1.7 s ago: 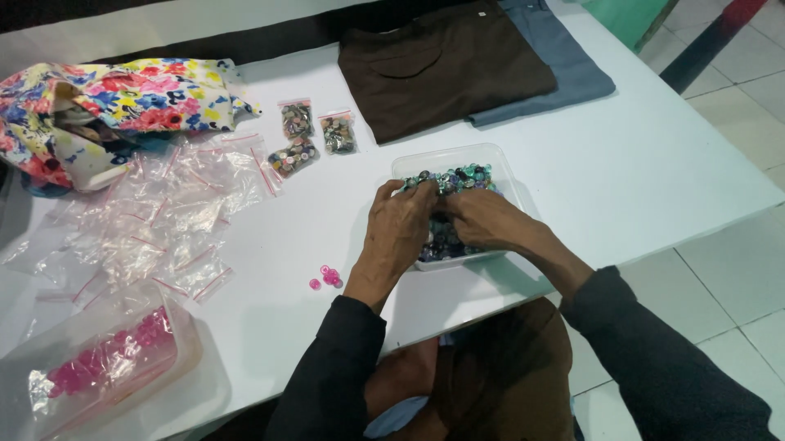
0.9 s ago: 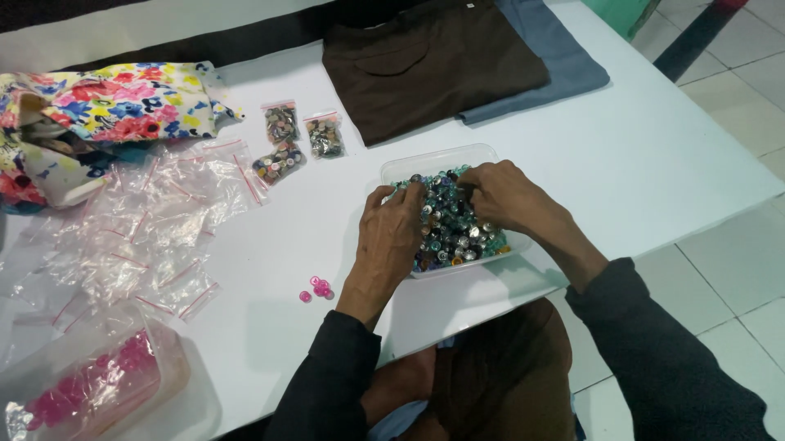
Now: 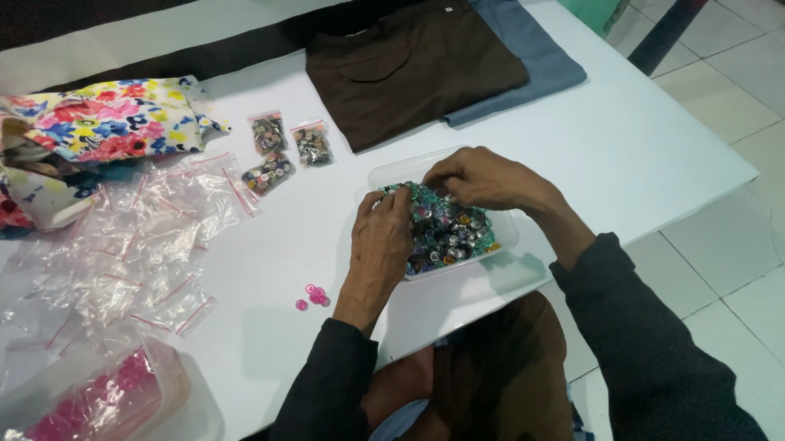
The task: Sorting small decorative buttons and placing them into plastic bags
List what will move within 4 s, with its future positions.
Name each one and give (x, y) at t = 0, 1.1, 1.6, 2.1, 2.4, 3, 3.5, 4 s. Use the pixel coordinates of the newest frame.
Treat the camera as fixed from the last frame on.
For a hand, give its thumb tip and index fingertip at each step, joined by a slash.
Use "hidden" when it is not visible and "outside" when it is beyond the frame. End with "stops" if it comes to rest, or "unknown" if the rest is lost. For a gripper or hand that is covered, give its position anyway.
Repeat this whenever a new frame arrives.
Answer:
left hand: (405, 210)/(409, 203) (405, 211)/(410, 204) (398, 225)/(398, 208) (305, 323)/(299, 316) (311, 319)/(296, 304) (312, 323)/(297, 308) (309, 320)/(295, 303) (308, 317)/(305, 297)
right hand: (444, 179)/(430, 191) (427, 200)/(418, 193) (405, 210)/(398, 200) (321, 320)/(315, 318) (315, 319)/(312, 306) (325, 317)/(325, 300) (319, 318)/(315, 281) (316, 317)/(307, 289)

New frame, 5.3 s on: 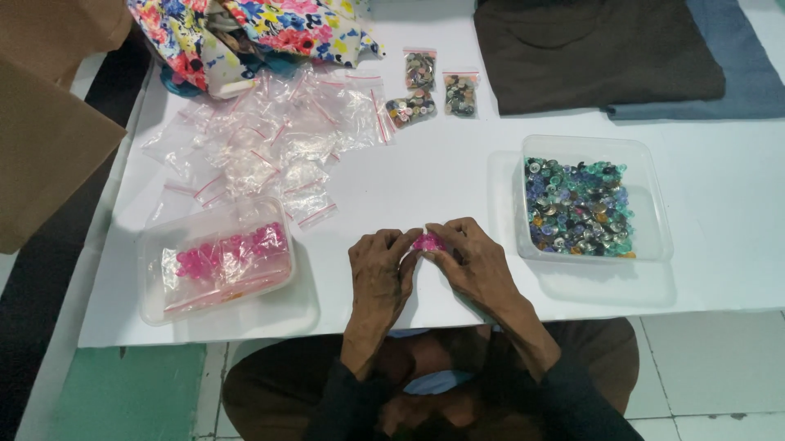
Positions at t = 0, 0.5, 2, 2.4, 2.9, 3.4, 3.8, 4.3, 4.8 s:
left hand: (415, 253)/(420, 235) (421, 258)/(413, 230) (544, 217)/(568, 198) (571, 194)/(581, 182) (545, 210)/(570, 190) (559, 200)/(579, 186) (569, 194)/(588, 181) (409, 258)/(402, 228) (422, 259)/(421, 236)
right hand: (429, 251)/(428, 228) (433, 258)/(441, 229) (589, 204)/(582, 194) (594, 187)/(586, 176) (590, 203)/(588, 198) (604, 183)/(596, 175) (588, 187)/(592, 170) (431, 257)/(426, 245) (435, 261)/(444, 236)

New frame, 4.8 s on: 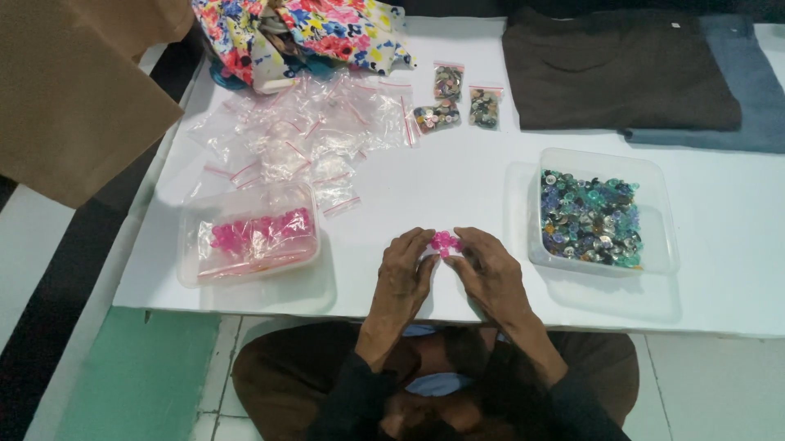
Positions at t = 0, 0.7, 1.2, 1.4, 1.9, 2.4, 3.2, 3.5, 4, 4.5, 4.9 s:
small clear zip bag: (336, 196) (336, 196) (349, 192) (356, 190) (420, 231) (471, 264) (458, 263) (460, 253) (480, 249) (492, 295) (468, 330)
left hand: (435, 256)/(436, 233) (353, 219)/(337, 198) (346, 199)/(345, 196) (359, 198)/(349, 187) (414, 229)/(414, 221) (458, 247)/(455, 243) (463, 276)/(467, 266) (460, 268)/(468, 257) (473, 299)/(501, 267) (493, 346)/(488, 313) (454, 407)/(460, 368)
right hand: (447, 258)/(458, 236) (380, 231)/(367, 207) (359, 203)/(349, 184) (372, 188)/(360, 184) (436, 234)/(430, 224) (487, 264)/(487, 264) (485, 274)/(472, 269) (494, 287)/(481, 271) (511, 281)/(498, 269) (528, 332)/(498, 314) (503, 381)/(480, 355)

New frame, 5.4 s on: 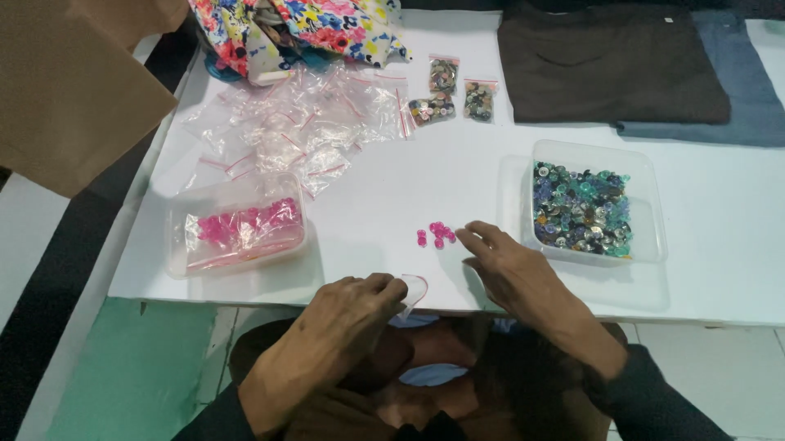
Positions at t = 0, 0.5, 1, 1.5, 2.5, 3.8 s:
small pink buttons: (438, 234) (438, 234) (429, 232) (429, 238) (429, 238) (405, 244)
small clear zip bag: (411, 295) (413, 268) (421, 255) (397, 237) (409, 235) (404, 231)
left hand: (398, 311)/(399, 301) (399, 276)/(402, 267) (413, 258)/(412, 250) (389, 240)/(383, 233) (401, 238)/(398, 230) (397, 233)/(382, 231)
right hand: (471, 263)/(460, 234) (454, 237)/(452, 229) (428, 241)/(424, 225) (453, 225)/(446, 215) (448, 218)/(448, 207) (450, 239)/(443, 226)

